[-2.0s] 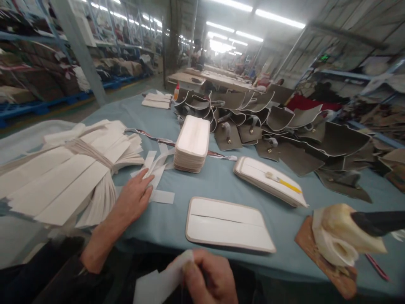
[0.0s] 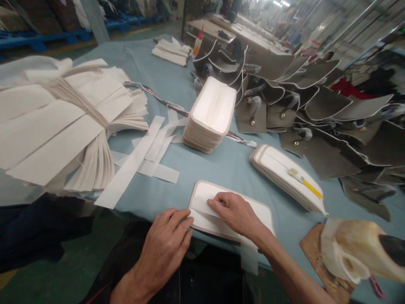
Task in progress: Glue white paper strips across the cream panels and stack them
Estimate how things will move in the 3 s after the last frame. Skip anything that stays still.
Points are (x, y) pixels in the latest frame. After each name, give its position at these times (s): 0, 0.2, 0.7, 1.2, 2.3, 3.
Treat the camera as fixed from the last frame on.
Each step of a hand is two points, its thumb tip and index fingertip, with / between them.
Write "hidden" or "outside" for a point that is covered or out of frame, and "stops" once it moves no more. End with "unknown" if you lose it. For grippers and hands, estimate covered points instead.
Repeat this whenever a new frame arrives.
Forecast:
white paper strip: (228, 225) (226, 225) (226, 223) (228, 224) (229, 225) (241, 214)
left hand: (187, 227)/(194, 220) (187, 227)/(194, 220) (187, 219)/(193, 211) (186, 208)/(194, 195) (204, 225)/(204, 201) (209, 233)/(216, 202)
right hand: (210, 201)/(218, 213) (210, 200)/(216, 212) (209, 198)/(214, 209) (210, 200)/(214, 209) (208, 199)/(211, 206) (261, 218)/(261, 224)

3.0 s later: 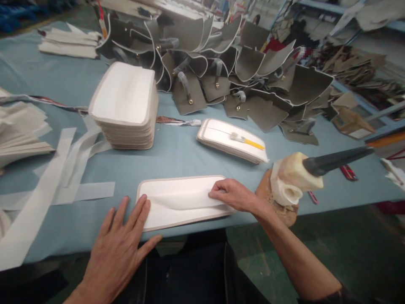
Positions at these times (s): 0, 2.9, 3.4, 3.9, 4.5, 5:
white paper strip: (184, 201) (205, 189) stops
yellow-handled glue brush: (247, 141) (247, 141) (247, 141) (247, 141) (241, 139) (243, 134)
right hand: (210, 193)/(213, 199) (204, 219)/(220, 189) (219, 204)/(228, 187) (254, 144)/(252, 137) (247, 142)/(247, 141) (250, 133)/(251, 137)

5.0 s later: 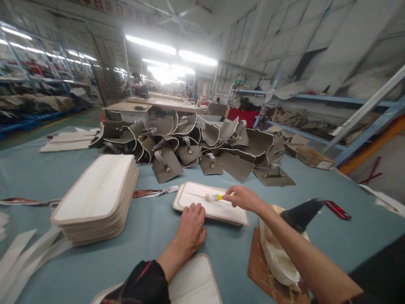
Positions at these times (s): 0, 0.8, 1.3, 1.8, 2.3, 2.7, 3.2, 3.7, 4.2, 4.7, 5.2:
yellow-handled glue brush: (218, 198) (205, 189) (205, 189) (249, 194) (240, 193) (207, 187) (202, 188) (243, 197) (282, 210) (336, 270) (296, 256)
left hand: (205, 228)/(206, 211) (205, 229)/(205, 211) (205, 230)/(205, 210) (205, 227)/(205, 207) (205, 229)/(206, 209) (205, 232)/(205, 211) (204, 233)/(206, 212) (205, 226)/(207, 210) (207, 221)/(206, 211) (209, 220)/(205, 212) (221, 215)/(218, 203)
right hand: (224, 196)/(227, 200) (205, 187)/(203, 188) (206, 185)/(201, 190) (248, 190)/(246, 196) (238, 191)/(237, 197) (207, 183)/(204, 191) (205, 183)/(200, 188) (243, 193)/(240, 202) (284, 204)/(281, 215) (337, 249)/(334, 268) (291, 243)/(304, 267)

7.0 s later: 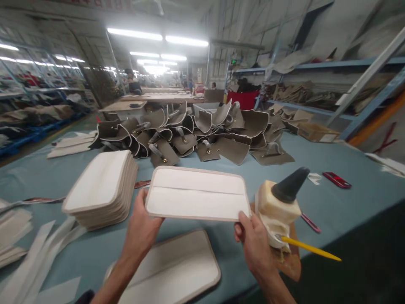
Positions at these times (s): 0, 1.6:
cream panel with center slit: (198, 193) (168, 293)
right hand: (238, 210)/(237, 220) (226, 288)/(237, 271)

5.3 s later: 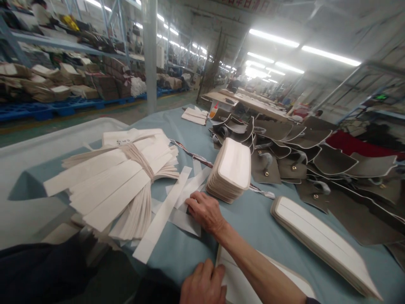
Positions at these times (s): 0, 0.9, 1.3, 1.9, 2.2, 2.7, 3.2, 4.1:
white paper strip: (192, 189) (270, 217) outside outside outside outside outside outside
left hand: (211, 286)/(220, 272) (220, 281)/(225, 269) (226, 282)/(227, 268) (225, 284)/(225, 274) (226, 283)/(224, 279) (227, 282)/(225, 269) (225, 279)/(225, 251) (218, 279)/(225, 256)
right hand: (190, 204)/(187, 205) (256, 201)/(258, 211) outside (243, 269)/(253, 282) (240, 260)/(250, 274) (238, 257)/(245, 271) (239, 256)/(241, 266) (239, 259)/(241, 266)

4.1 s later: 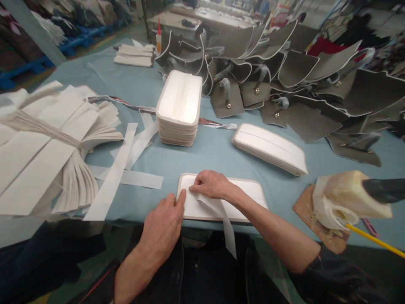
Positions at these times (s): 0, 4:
white paper strip: (221, 211) (224, 195)
right hand: (193, 189)/(197, 194) (271, 197)/(267, 196)

